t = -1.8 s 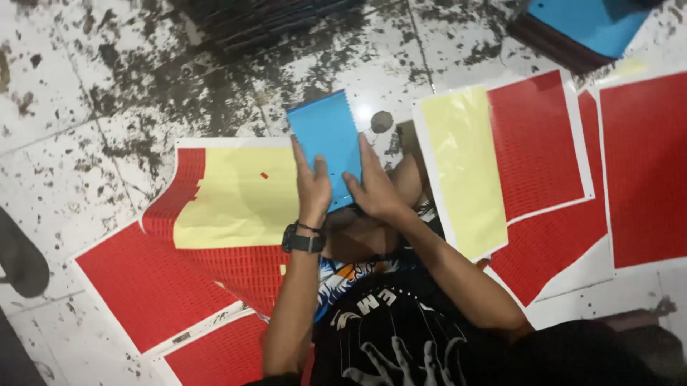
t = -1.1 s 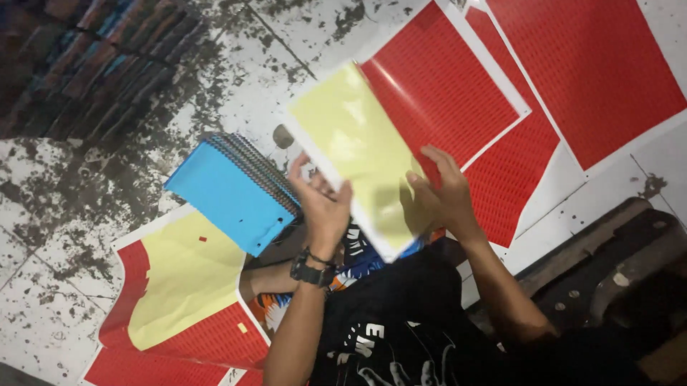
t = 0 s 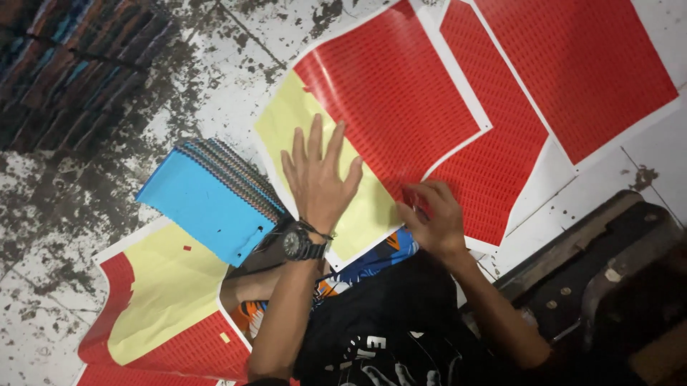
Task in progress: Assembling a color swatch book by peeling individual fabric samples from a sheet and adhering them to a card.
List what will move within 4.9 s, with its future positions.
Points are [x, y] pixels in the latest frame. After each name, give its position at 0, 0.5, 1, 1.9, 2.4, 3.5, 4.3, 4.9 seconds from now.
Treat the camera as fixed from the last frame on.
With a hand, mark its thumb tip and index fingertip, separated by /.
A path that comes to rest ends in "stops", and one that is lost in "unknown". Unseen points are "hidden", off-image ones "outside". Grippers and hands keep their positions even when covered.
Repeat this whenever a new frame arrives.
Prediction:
red sticker sheet with exposed yellow backing: [365, 129] [360, 125] [344, 118] [343, 117] [342, 119] [349, 128] [347, 124] [352, 127]
left hand: [360, 158]/[343, 123] [392, 198]/[399, 182] [375, 179]/[382, 161] [396, 204]/[389, 194] [387, 213]/[389, 190] [385, 210]/[378, 173] [384, 199]/[370, 167] [377, 192]/[344, 162]
right hand: [397, 207]/[408, 186] [394, 217]/[407, 196] [385, 195]/[394, 177] [395, 217]/[397, 195] [388, 202]/[397, 190] [386, 196]/[395, 195] [385, 191]/[396, 182] [392, 190]/[404, 171]

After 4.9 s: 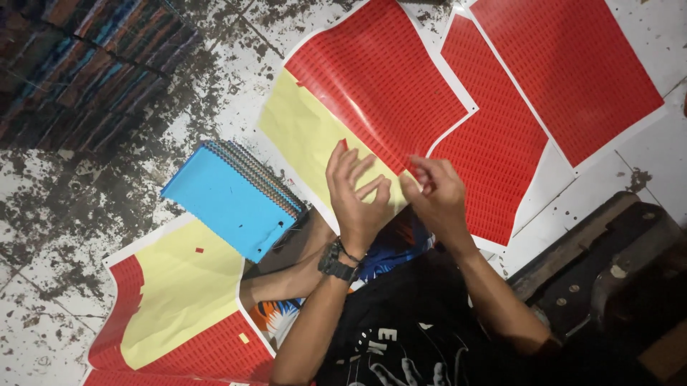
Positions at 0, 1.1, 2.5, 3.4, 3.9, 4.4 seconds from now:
blue fabric swatch book: [232, 199] [232, 199] [232, 199] [232, 199] [240, 210] [258, 199]
small red sticker: hidden hidden [239, 203] [151, 265] [155, 238] [160, 218]
small red sticker: hidden hidden [251, 265] [164, 305] [175, 284] hidden
left hand: [388, 178]/[355, 148] [385, 177]/[345, 137] [216, 219]/[244, 200] [114, 286]/[146, 268] [118, 270]/[133, 242] [173, 240]/[156, 236]
right hand: [401, 178]/[413, 159] [390, 175]/[403, 163] [296, 187]/[294, 162] [172, 248]/[169, 240] [163, 235]/[169, 232] [168, 214]/[176, 211]

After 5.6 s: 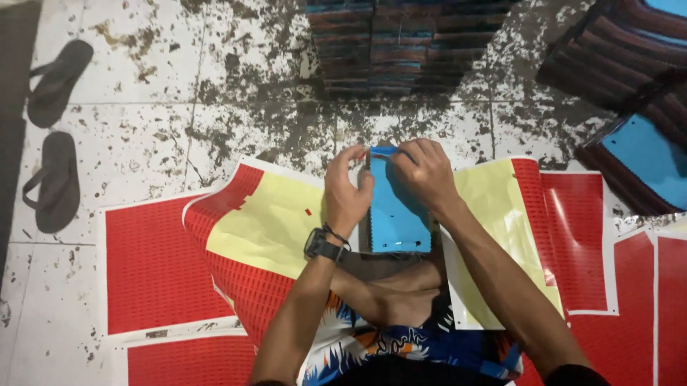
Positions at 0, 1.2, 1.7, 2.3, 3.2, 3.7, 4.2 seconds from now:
small red sticker: hidden hidden hidden [370, 166] [376, 164] [378, 164] [382, 155]
small red sticker: hidden hidden hidden [367, 149] [386, 143] [389, 140] [390, 134]
left hand: [365, 172]/[361, 146] [373, 172]/[375, 162] [370, 175]/[378, 157] [351, 160]/[348, 134] [365, 173]/[361, 143] [366, 172]/[366, 143] [374, 172]/[376, 162]
right hand: [394, 153]/[398, 159] [390, 160]/[386, 161] [398, 158]/[395, 142] [387, 197]/[387, 183] [389, 167]/[393, 145] [390, 169]/[397, 143] [393, 158]/[397, 134]

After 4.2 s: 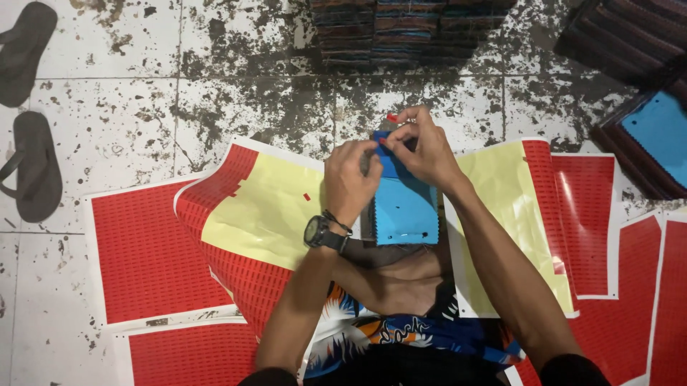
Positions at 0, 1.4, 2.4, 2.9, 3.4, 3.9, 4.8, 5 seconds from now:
small red sticker: [392, 118] [385, 136] [384, 136] hidden hidden hidden hidden hidden
small red sticker: hidden hidden hidden hidden [370, 169] [380, 165] [383, 135] [383, 133]
left hand: [374, 159]/[376, 148] [357, 155]/[360, 145] [364, 158]/[378, 139] [351, 147]/[351, 115] [376, 129]/[375, 111] [369, 125]/[367, 115] [378, 152]/[381, 138] [375, 152]/[382, 137]
right hand: [394, 144]/[399, 118] [389, 175]/[393, 143] [400, 136]/[402, 119] [396, 149]/[405, 155] [381, 171]/[375, 167] [388, 171]/[383, 168] [393, 144]/[390, 141] [402, 136]/[399, 121]

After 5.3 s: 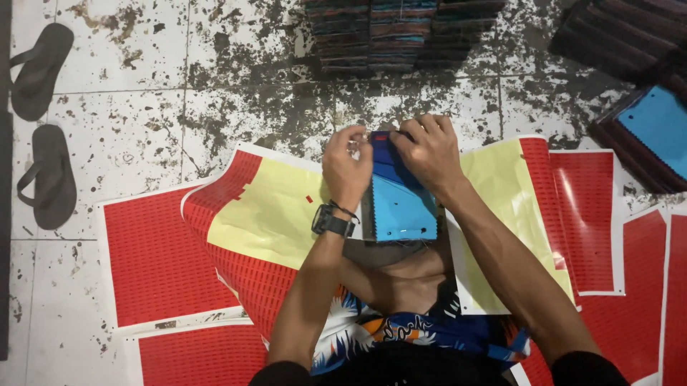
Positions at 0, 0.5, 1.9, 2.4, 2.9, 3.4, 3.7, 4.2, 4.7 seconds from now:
small red sticker: hidden [372, 172] [381, 136] hidden hidden hidden hidden hidden hidden
left hand: [361, 143]/[365, 130] [383, 129]/[387, 117] [374, 155]/[378, 140] [369, 145]/[382, 139] [367, 147]/[376, 159] [362, 140]/[379, 143] [360, 142]/[386, 148] [375, 156]/[387, 147] [413, 169]/[422, 163]
right hand: [396, 132]/[396, 136] [403, 147]/[410, 152] [397, 134]/[401, 133] [394, 161]/[401, 161] [404, 175]/[399, 148] [414, 175]/[390, 139] [410, 162]/[403, 155] [406, 240]/[398, 236] [428, 230]/[426, 212]

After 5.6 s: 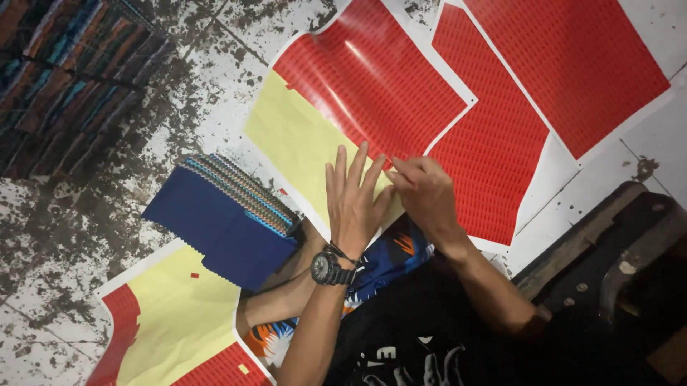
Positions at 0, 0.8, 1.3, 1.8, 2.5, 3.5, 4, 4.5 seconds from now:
red sticker sheet with exposed yellow backing: [354, 118] [343, 123] [350, 131] stops
left hand: [391, 188]/[385, 155] [391, 190]/[375, 162] [371, 183]/[367, 180] [385, 193]/[368, 168] [391, 194]/[352, 154] [384, 189]/[336, 145] [375, 187]/[341, 149] [382, 185]/[328, 148]
right hand: [392, 175]/[390, 164] [391, 173]/[394, 173] [395, 183]/[389, 168] [383, 178]/[394, 160] [392, 195]/[392, 177] [385, 194]/[386, 175] [373, 173]/[382, 164] [375, 189]/[378, 170]

